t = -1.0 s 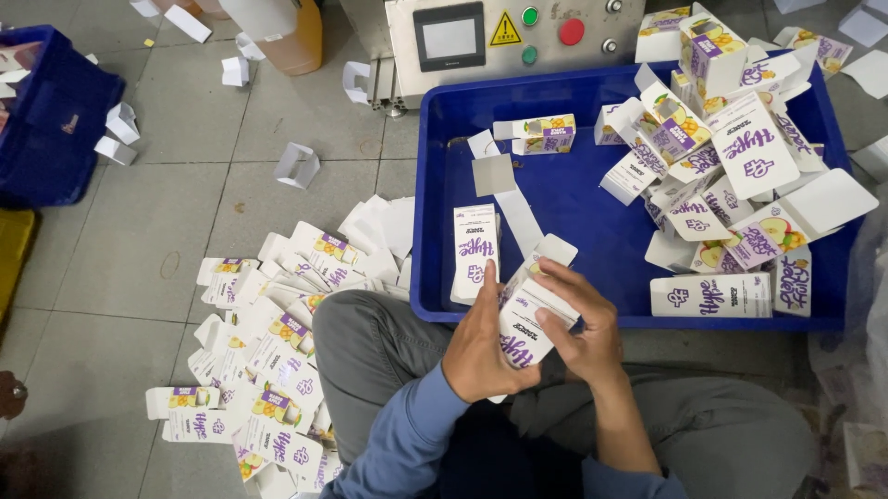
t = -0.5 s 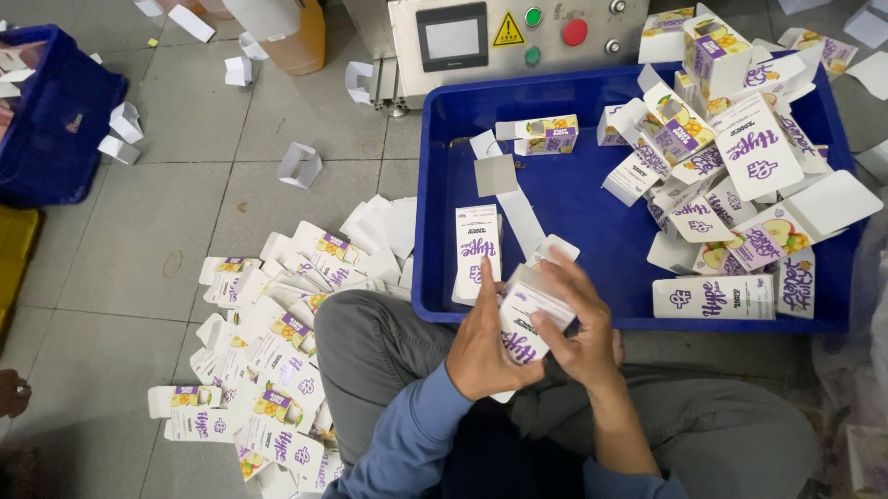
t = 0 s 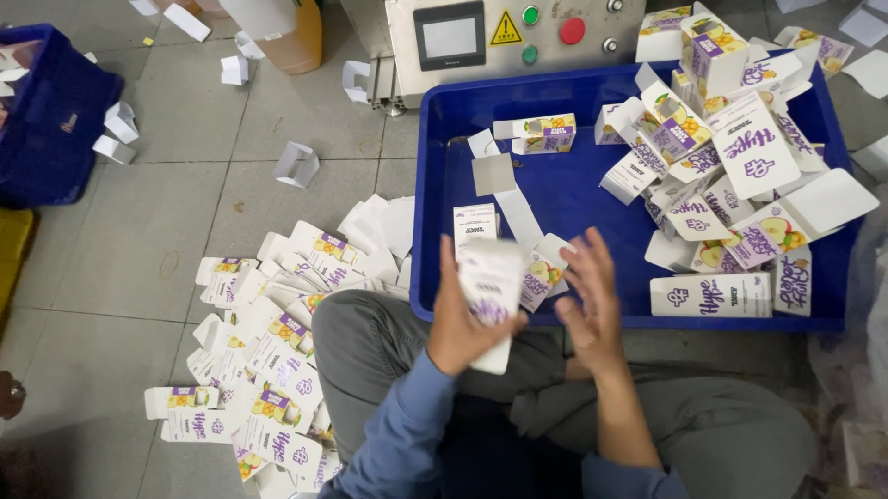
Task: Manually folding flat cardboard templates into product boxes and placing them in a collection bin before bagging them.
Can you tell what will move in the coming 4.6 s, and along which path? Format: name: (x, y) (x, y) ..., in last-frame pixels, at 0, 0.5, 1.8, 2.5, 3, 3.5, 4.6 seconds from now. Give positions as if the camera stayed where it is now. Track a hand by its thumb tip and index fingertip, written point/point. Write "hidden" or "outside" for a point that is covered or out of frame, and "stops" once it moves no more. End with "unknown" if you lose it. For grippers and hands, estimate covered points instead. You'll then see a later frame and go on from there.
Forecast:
stack of white Hype cartons: (488, 298) (460, 236) (501, 233) (478, 230) stops
flat white Hype carton: (475, 229) (475, 229) (476, 286) (499, 278) (510, 262) stops
left hand: (516, 314)/(445, 237) (478, 224)/(441, 211) (458, 205)/(468, 225) (474, 217)/(471, 243) (447, 275)/(436, 248) (311, 294)/(300, 272) (401, 236)/(394, 222)
right hand: (555, 294)/(569, 245) (539, 295)/(550, 279) (486, 278)/(506, 254) (519, 252)/(534, 256) (550, 290)/(557, 282) (565, 290)/(567, 285) (560, 289)/(561, 284)

